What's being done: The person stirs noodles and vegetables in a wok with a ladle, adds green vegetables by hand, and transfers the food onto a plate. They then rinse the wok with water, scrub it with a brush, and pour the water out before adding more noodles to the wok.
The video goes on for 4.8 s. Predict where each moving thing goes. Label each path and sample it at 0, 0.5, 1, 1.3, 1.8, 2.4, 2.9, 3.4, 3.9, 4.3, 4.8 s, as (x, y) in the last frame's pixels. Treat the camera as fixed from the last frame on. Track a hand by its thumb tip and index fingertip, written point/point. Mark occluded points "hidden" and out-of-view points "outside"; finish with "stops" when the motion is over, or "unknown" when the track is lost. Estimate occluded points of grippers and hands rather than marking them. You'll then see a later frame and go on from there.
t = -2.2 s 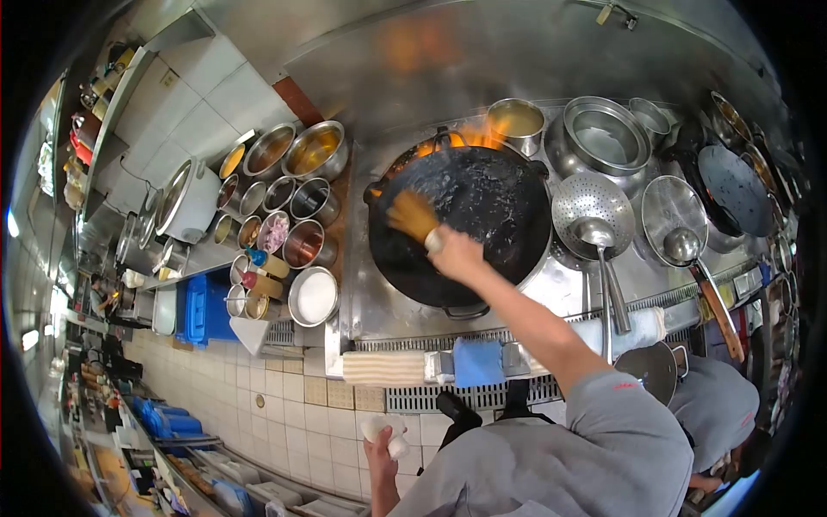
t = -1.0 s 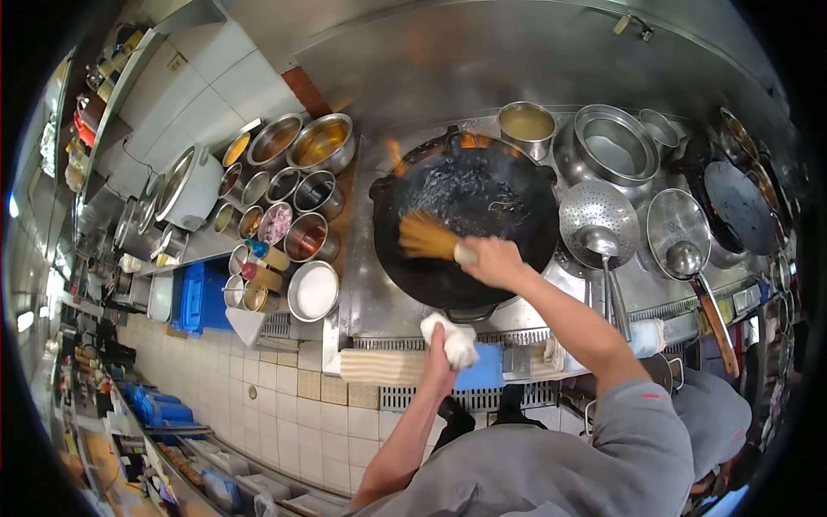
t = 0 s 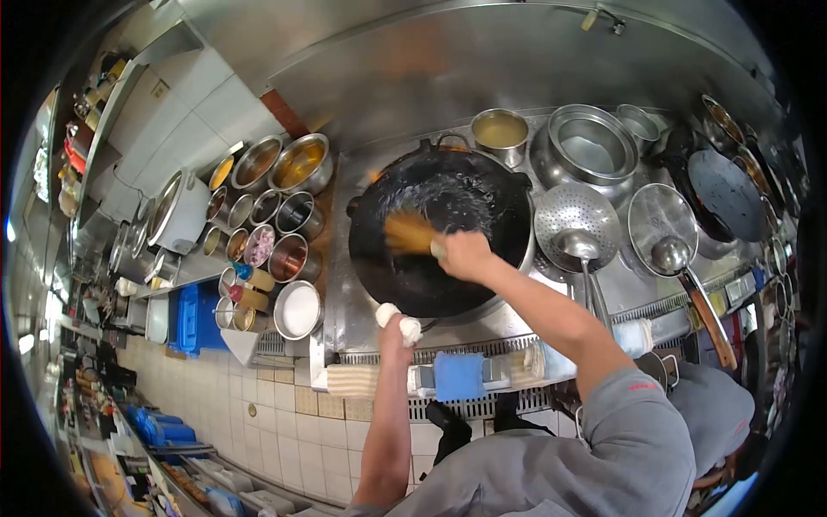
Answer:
black wok: (439, 233) (440, 232) (441, 227) (427, 246) (424, 229) (416, 245) (441, 232) stops
bamboo wok brush: (415, 237) (417, 216) (497, 273) (495, 303) (445, 332) (513, 313) (553, 324) stops
white cloth: (399, 322) (399, 321) (404, 311) (392, 330) (355, 310) (355, 359) (388, 324) (398, 331) (457, 372) stops
long steel ladle with wooden grip: (585, 274) (585, 274) (585, 274) (585, 274) (585, 274) (585, 274) (572, 310) (580, 301) (606, 182) (595, 209) (568, 291)
left hand: (403, 315)/(402, 313) (404, 311)/(407, 313) (410, 305)/(419, 308) (400, 333)/(399, 329) (370, 319)/(355, 302) (376, 367)/(351, 355) (398, 317)/(408, 319) (407, 320)/(416, 323) (475, 385)/(458, 361) (468, 390)/(454, 365) (457, 402)/(440, 375)
right hand: (447, 258)/(446, 247) (442, 248)/(443, 241) (533, 316)/(537, 299) (523, 359)/(535, 336) (474, 405)/(484, 377) (535, 375)/(547, 350) (588, 400)/(598, 382) (594, 385)/(603, 367) (621, 209)/(622, 216) (640, 266)/(627, 256) (622, 379)/(608, 346)

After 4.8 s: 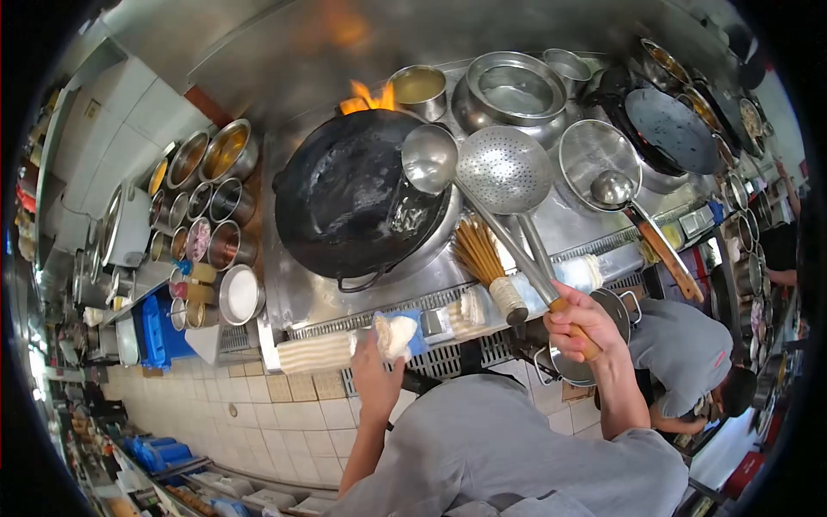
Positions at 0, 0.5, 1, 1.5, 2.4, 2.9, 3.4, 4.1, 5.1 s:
long steel ladle with wooden grip: (498, 233) (534, 123) (490, 187) (515, 154) (485, 180) (420, 203) (264, 392) outside outside
left hand: (396, 359)/(371, 333) (393, 437)/(380, 435) (392, 440)/(384, 438) (390, 438)/(381, 434) (394, 437)/(386, 435) (428, 471)/(423, 474) (447, 494)/(443, 495) outside outside
right hand: (557, 315)/(537, 282) (545, 159)/(549, 164) (560, 243)/(553, 245) (550, 235)/(551, 199) (573, 246)/(538, 230) (488, 251)/(487, 208) (377, 405)/(360, 357) outside outside

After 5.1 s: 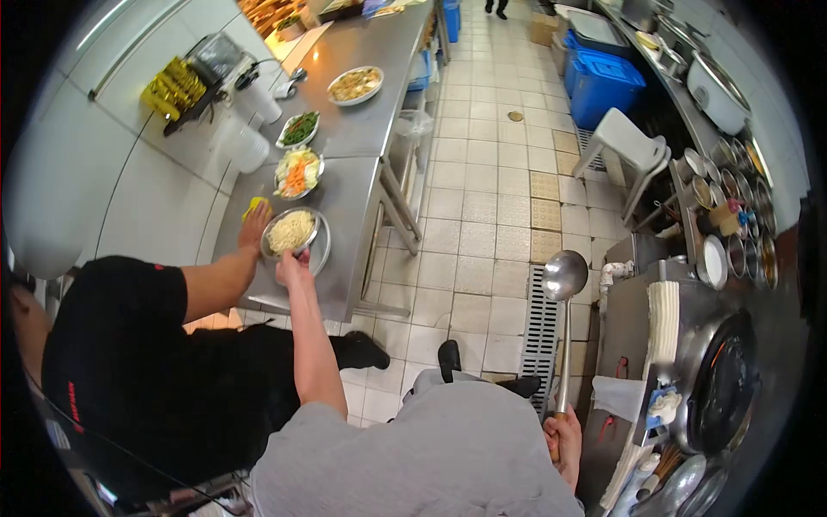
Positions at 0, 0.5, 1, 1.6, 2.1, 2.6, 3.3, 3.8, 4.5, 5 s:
long steel ladle with wooden grip: (565, 352) (653, 386) (706, 439) (718, 439) (715, 424) (703, 438) (714, 415) (701, 429) (701, 429) (708, 429)
small steel bowl: (291, 234) (520, 202) (767, 353) (725, 325) (616, 289) (568, 281) (429, 242) (242, 284) (248, 258) (248, 258)
pale yellow noodles: (291, 231) (516, 199) (753, 352) (749, 406) (735, 398) (728, 394) (718, 387) stops
left hand: (290, 247)/(288, 245) (484, 220)/(479, 218) (749, 354)/(745, 350) (710, 327)/(708, 320) (598, 292)/(590, 291) (554, 290)/(547, 291) (414, 269)/(410, 275) (247, 292)/(249, 294) (390, 219)/(357, 199) (531, 356)/(534, 333)
right hand: (551, 422)/(557, 397) (614, 461)/(631, 435) (670, 482)/(681, 465) (680, 469)/(694, 466) (683, 455)/(698, 451) (668, 482)/(687, 474) (695, 432)/(714, 430) (556, 394)/(576, 381) (660, 424)/(674, 422) (679, 452)/(691, 448)

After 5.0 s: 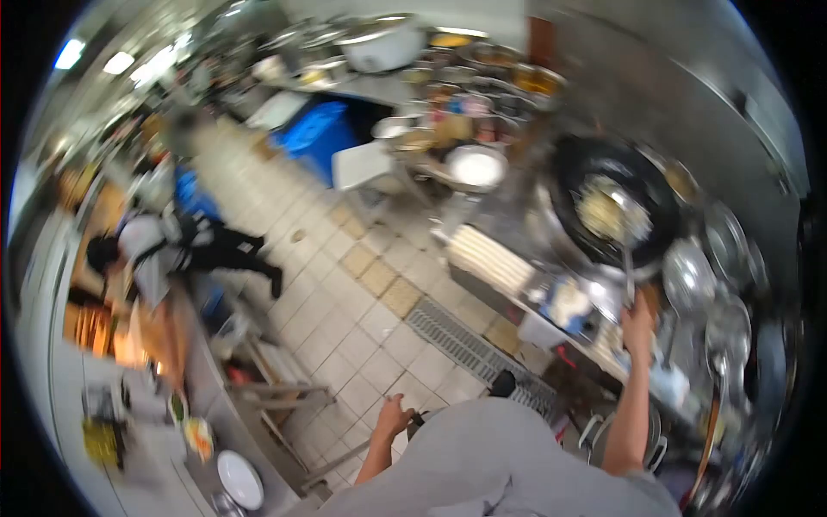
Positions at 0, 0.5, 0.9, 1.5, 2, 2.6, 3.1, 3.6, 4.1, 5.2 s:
long steel ladle with wooden grip: (629, 258) (637, 258) (627, 253) (625, 235) (633, 236) (634, 249) (634, 257) (639, 259) (664, 270) (709, 266)
pale yellow noodles: (607, 213) (615, 215) (621, 203) (612, 197) (617, 199) (634, 201) (634, 206) (631, 208) (641, 206) (640, 204)
left hand: (413, 410)/(401, 394) (406, 425)/(404, 415) (410, 352)/(407, 346) (392, 365)/(394, 362) (474, 264)/(477, 261) (607, 255)/(600, 251) stops
right hand: (625, 311)/(636, 289) (627, 333)/(634, 311) (615, 324)/(622, 304) (601, 290)/(615, 274) (614, 296)/(624, 278) (620, 306)/(631, 285) (626, 311)/(628, 292) (628, 319)/(633, 300) (643, 326)/(650, 310) (693, 286)/(692, 285)

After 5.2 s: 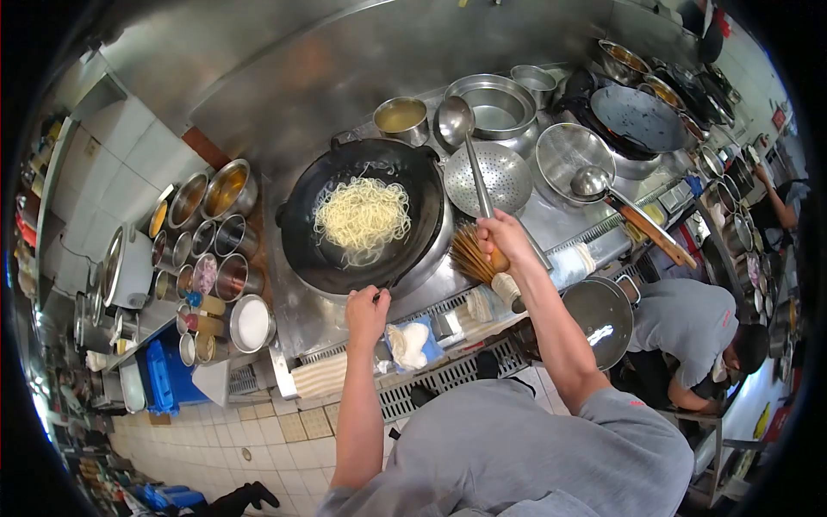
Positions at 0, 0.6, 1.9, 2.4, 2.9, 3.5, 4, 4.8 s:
long steel ladle with wooden grip: (477, 178) (411, 263) (377, 272) (388, 265) (390, 263) (405, 257) (392, 270) (416, 290)
pale yellow noodles: (362, 216) (358, 224) (360, 223) (364, 224) (365, 226) (364, 228) (366, 219) (360, 234)
right hand: (478, 219)/(478, 215) (445, 325)/(436, 305) (421, 325)/(415, 307) (420, 315)/(416, 304) (419, 307)/(413, 292) (430, 317)/(428, 295) (426, 315)/(420, 302) (455, 364)/(456, 335)

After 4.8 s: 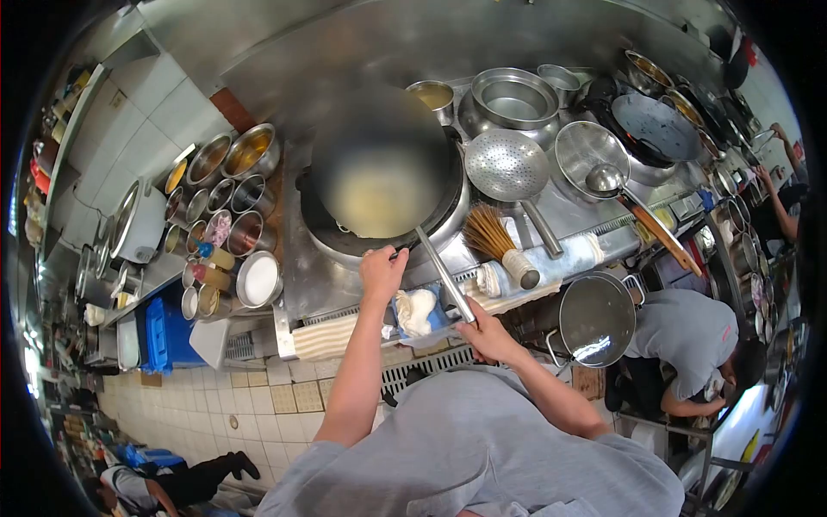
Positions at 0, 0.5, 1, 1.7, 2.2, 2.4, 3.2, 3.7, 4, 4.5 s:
black wok: (380, 184) (380, 184) (380, 184) (383, 188) (382, 186) (381, 192) (407, 177) (430, 141) (428, 125) (390, 211)
white cloth: (415, 311) (415, 311) (420, 301) (369, 270) (372, 262) (382, 271) (397, 254) (431, 187) (429, 196) (360, 303)
long steel ladle with wooden grip: (430, 252) (486, 214) (540, 231) (537, 232) (536, 234) (537, 237) (486, 207) (483, 179) (480, 167) (418, 130)
pale yellow noodles: (379, 200) (387, 190) (387, 190) (387, 190) (385, 187) (385, 189) (457, 177) (499, 173) (514, 178) (514, 178)
left hand: (408, 251)/(394, 264) (409, 255)/(396, 248) (437, 313)/(417, 287) (350, 249)/(379, 256) (374, 247)/(381, 246) (383, 257)/(390, 257) (403, 240)/(403, 242) (450, 178)/(434, 170) (450, 188)/(431, 171) (362, 289)/(366, 291)
right hand: (461, 329)/(465, 302) (506, 323)/(507, 303) (558, 302)/(565, 283) (556, 304)/(563, 283) (554, 305)/(562, 284) (555, 305)/(564, 285) (531, 293)/(529, 270) (516, 267)/(513, 244) (516, 272)/(511, 250) (476, 220)/(465, 197)

